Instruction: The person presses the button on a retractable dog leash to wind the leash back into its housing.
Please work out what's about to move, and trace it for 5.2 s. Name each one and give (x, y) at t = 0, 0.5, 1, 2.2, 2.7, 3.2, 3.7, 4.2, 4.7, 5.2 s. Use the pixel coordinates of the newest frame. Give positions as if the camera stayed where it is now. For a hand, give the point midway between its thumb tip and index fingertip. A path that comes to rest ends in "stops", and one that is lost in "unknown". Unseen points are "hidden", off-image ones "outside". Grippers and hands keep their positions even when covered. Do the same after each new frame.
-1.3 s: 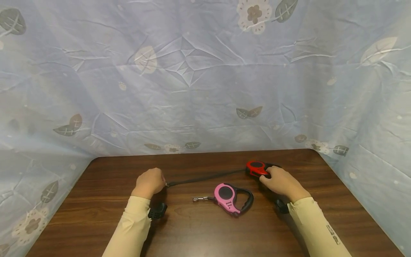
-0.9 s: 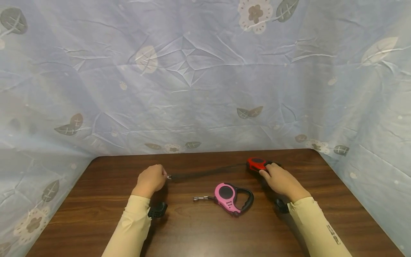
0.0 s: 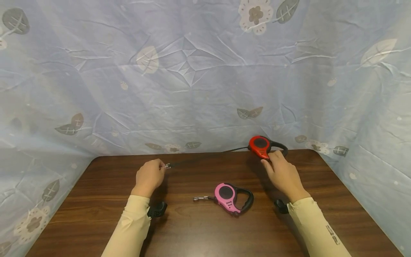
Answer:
red retractable dog leash: (261, 146) (263, 144) (265, 140) (268, 139) (269, 137) (270, 138) (269, 138) (269, 138) (273, 137) (274, 135)
left hand: (164, 168) (165, 163) (166, 156) (155, 143) (154, 142) (155, 143) (151, 138) stops
right hand: (263, 161) (264, 160) (267, 158) (268, 156) (269, 155) (270, 156) (269, 155) (267, 156) (272, 155) (272, 152)

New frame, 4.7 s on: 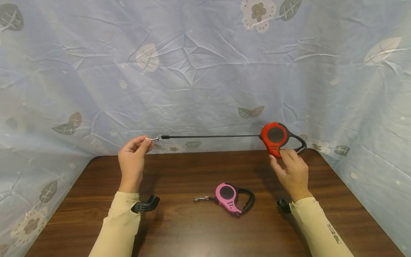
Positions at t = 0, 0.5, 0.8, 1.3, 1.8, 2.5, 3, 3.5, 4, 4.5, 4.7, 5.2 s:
red retractable dog leash: (275, 137) (276, 135) (277, 137) (272, 138) (271, 137) (268, 139) (265, 140) (263, 141) (261, 141) (259, 142) stops
left hand: (149, 138) (150, 138) (153, 138) (161, 141) (162, 141) (164, 141) (167, 142) (169, 142) (172, 143) (174, 144) stops
right hand: (273, 155) (274, 152) (274, 156) (272, 153) (273, 153) (270, 155) (267, 156) (265, 157) (264, 157) (262, 158) stops

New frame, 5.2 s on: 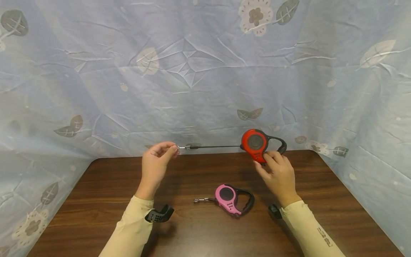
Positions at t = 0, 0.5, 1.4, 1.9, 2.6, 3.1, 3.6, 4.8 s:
red retractable dog leash: (256, 144) (253, 145) (249, 146) (246, 148) (241, 150) (236, 152) (234, 154) (233, 158)
left hand: (176, 146) (178, 147) (182, 148) (185, 149) (191, 152) (196, 155) (198, 156) (205, 160)
right hand: (258, 159) (256, 161) (253, 162) (249, 163) (245, 165) (242, 167) (240, 169) (238, 172)

